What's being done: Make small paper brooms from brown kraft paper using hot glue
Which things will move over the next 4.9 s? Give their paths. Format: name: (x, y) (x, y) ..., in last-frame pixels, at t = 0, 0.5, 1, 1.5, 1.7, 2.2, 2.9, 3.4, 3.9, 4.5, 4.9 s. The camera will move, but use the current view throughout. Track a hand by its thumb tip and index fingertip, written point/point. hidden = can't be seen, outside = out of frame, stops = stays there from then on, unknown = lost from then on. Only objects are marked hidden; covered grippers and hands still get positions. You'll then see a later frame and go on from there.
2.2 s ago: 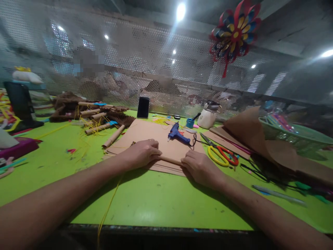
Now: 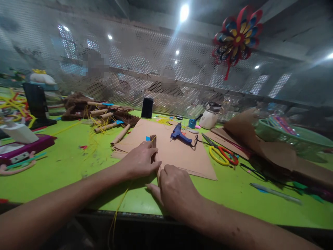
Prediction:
rolled kraft paper broom with yellow string: (157, 163) (157, 166) (157, 165) (157, 166) (156, 165) (156, 165) (158, 142) (157, 136) (157, 133) (157, 137) (158, 138)
left hand: (161, 161)/(159, 154) (161, 163)/(159, 154) (161, 162)/(160, 154) (159, 163)/(158, 153) (159, 162)/(158, 156) (155, 163)/(155, 161) (160, 141)/(159, 128) (158, 137)/(156, 130) (158, 131)/(160, 133) (155, 128)/(162, 130) (157, 131)/(164, 134)
right hand: (149, 187)/(158, 176) (168, 170)/(165, 169) (166, 167)/(160, 164) (166, 158)/(165, 162) (161, 161)/(160, 165) (164, 164)/(164, 169) (164, 137)/(162, 144) (153, 152)/(155, 133) (157, 148)/(154, 132) (156, 150)/(154, 142) (160, 143)/(158, 154)

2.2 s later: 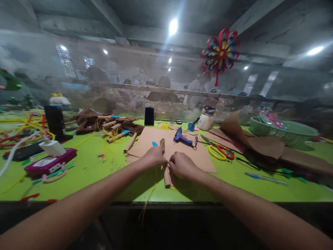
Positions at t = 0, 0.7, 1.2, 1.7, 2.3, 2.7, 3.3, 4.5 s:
rolled kraft paper broom with yellow string: (165, 165) (165, 145) (164, 140) (164, 138) (165, 140) (167, 141) (165, 139) (159, 138)
left hand: (165, 163)/(164, 161) (167, 144)/(165, 133) (165, 141)/(163, 135) (165, 136)/(166, 137) (163, 133)/(168, 135) (165, 135)/(171, 137) (168, 136)/(171, 139) (161, 130)/(161, 131)
right hand: (172, 163)/(172, 168) (171, 140)/(169, 146) (163, 153)/(163, 138) (166, 149)/(161, 137) (165, 150)/(163, 145) (169, 144)/(168, 153) (167, 146)/(164, 155) (165, 153)/(164, 152)

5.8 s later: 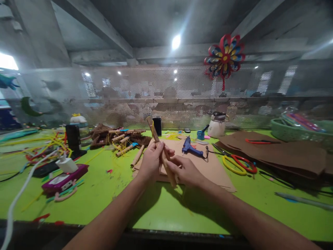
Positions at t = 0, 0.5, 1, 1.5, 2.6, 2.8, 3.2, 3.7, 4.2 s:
rolled kraft paper broom with yellow string: (164, 156) (167, 155) (167, 151) (165, 150) (165, 152) (162, 151) (164, 153) (160, 154) (157, 158)
left hand: (165, 142)/(164, 146) (169, 144)/(170, 147) (172, 152)/(173, 151) (170, 150)/(171, 149) (170, 147)/(168, 148) (169, 147)/(166, 149) (165, 144)/(167, 149) (162, 147)/(166, 151) (158, 147)/(161, 150)
right hand: (168, 162)/(169, 169) (168, 163)/(168, 172) (170, 163)/(168, 172) (173, 160)/(168, 171) (170, 164)/(168, 166) (167, 163)/(162, 168) (167, 165)/(167, 176) (163, 172)/(163, 180) (167, 168)/(173, 176)

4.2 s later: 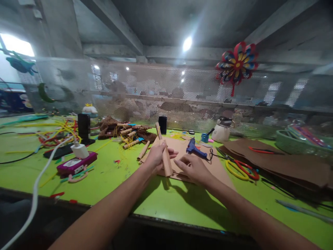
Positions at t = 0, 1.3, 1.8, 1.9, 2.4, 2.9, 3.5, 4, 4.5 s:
rolled kraft paper broom with yellow string: (164, 153) (172, 148) (171, 149) (172, 149) (172, 150) (177, 153) stops
blue hot glue gun: (194, 148) (194, 148) (191, 145) (191, 144) (205, 136) (203, 146) (206, 144) (204, 147) (206, 144)
left hand: (166, 143)/(169, 146) (177, 150)/(175, 152) (176, 150)/(174, 154) (176, 150)/(174, 154) (176, 151)/(173, 155) (182, 154)/(179, 159) (184, 154)/(184, 158) stops
right hand: (174, 163)/(180, 171) (173, 160)/(177, 171) (195, 150)/(194, 146) (193, 151)/(194, 147) (202, 140)/(202, 141) (205, 147)/(205, 157) (208, 146)/(208, 157) (206, 149)/(208, 160) (208, 146)/(211, 159)

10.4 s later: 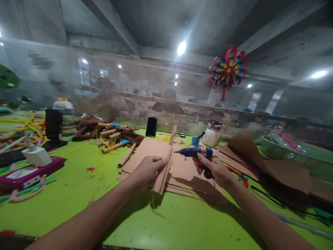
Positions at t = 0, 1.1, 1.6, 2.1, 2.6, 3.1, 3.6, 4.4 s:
blue hot glue gun: (196, 153) (191, 159) (192, 161) (191, 162) (193, 157) (193, 154) (191, 158) (195, 152)
right hand: (198, 155)/(196, 163) (195, 162)/(196, 172) (195, 165)/(196, 175) (194, 165)/(195, 175) (196, 161)/(197, 171) (195, 158)/(194, 167) (194, 161)/(194, 170) (196, 156)/(200, 168)

